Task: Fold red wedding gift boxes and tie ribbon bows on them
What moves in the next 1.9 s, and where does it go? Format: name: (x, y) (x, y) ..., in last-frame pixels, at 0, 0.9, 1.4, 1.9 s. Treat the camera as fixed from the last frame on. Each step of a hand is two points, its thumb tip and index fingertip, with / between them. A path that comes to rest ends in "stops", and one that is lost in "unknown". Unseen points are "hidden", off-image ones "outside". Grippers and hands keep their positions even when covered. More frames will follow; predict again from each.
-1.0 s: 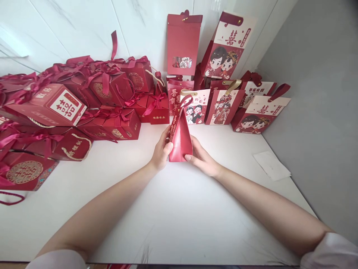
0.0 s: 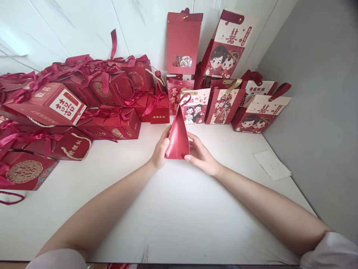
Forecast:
red floral gift box with gold characters: (178, 137) (178, 126) (180, 131) (181, 132)
left hand: (167, 137)/(175, 125) (173, 142)/(171, 128) (168, 132)/(174, 127) (167, 133)/(175, 129)
right hand: (184, 157)/(184, 133) (181, 155)/(198, 124) (197, 137)/(190, 130) (197, 136)/(190, 131)

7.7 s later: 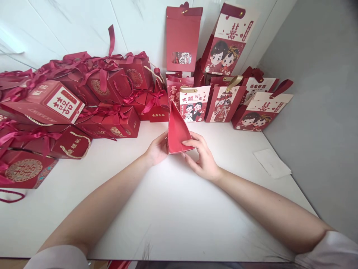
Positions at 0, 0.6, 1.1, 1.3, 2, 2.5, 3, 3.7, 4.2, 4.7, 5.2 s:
red floral gift box with gold characters: (178, 133) (179, 133) (178, 133) (178, 133) (178, 133) (178, 133) (170, 131) (187, 141) (185, 145) (187, 142) (191, 143)
left hand: (171, 132)/(179, 133) (171, 132)/(179, 133) (171, 132)/(179, 134) (171, 132)/(179, 134) (171, 131)/(179, 134) (171, 131)/(178, 133) (161, 128)/(159, 125) (184, 146)/(180, 133) (185, 149)/(180, 135) (184, 149)/(180, 136) (186, 151)/(182, 137)
right hand: (185, 154)/(183, 144) (186, 154)/(183, 142) (185, 154)/(184, 143) (186, 154)/(183, 142) (185, 154)/(183, 142) (186, 154)/(184, 142) (191, 153)/(188, 146) (195, 144)/(210, 118) (185, 131)/(175, 129) (212, 126)/(206, 123) (216, 128)/(214, 126)

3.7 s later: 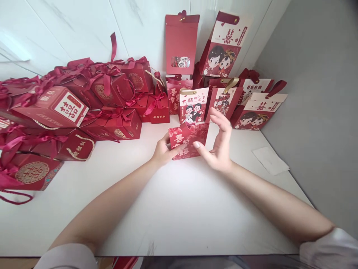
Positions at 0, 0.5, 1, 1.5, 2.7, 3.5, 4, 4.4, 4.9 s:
left hand: (186, 146)/(181, 133) (186, 149)/(182, 136) (186, 148)/(181, 136) (187, 151)/(183, 137) (178, 139)/(182, 135) (175, 135)/(176, 132) (177, 137)/(177, 132) (182, 145)/(178, 134) (182, 146)/(180, 135)
right hand: (196, 143)/(209, 118) (187, 131)/(177, 129) (212, 125)/(206, 123) (215, 127)/(214, 126) (215, 138)/(216, 138) (206, 123)/(203, 123) (201, 125)/(202, 125) (204, 119)/(200, 119) (192, 123)/(196, 129)

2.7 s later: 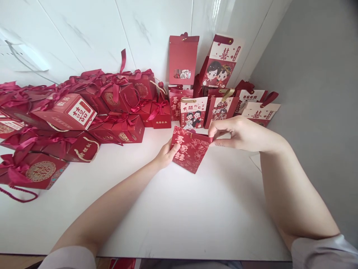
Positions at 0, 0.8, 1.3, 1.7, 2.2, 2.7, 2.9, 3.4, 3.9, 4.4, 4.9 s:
left hand: (179, 143)/(183, 139) (176, 140)/(177, 137) (178, 141)/(178, 137) (183, 149)/(179, 139) (183, 150)/(181, 139) (182, 151)/(181, 139) (182, 151)/(181, 140) (182, 150)/(180, 142) stops
right hand: (212, 143)/(213, 142) (205, 128)/(202, 128) (200, 130)/(201, 131) (202, 125)/(199, 125) (192, 129)/(196, 134) (188, 131)/(196, 134) (187, 133)/(196, 135) (187, 133)/(197, 134) (186, 134)/(191, 137) stops

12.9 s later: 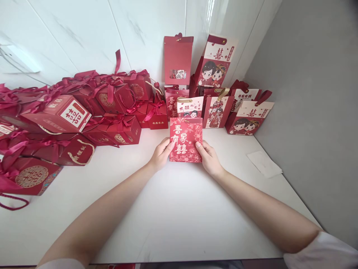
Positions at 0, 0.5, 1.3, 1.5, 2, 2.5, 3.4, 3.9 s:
red floral gift box with gold characters: (186, 140) (186, 139) (186, 139) (186, 139) (191, 137) (182, 138) (184, 136) (180, 135)
left hand: (174, 143)/(178, 145) (177, 144)/(180, 143) (180, 146)/(180, 138) (179, 145)/(178, 140) (188, 163)/(179, 132) (182, 156)/(179, 131) (171, 142)/(174, 131) (166, 135)/(174, 131)
right hand: (196, 143)/(192, 148) (196, 142)/(193, 149) (196, 142)/(195, 151) (198, 142)/(195, 149) (197, 151)/(201, 133) (189, 154)/(187, 141) (190, 150)/(200, 128) (190, 150)/(187, 135)

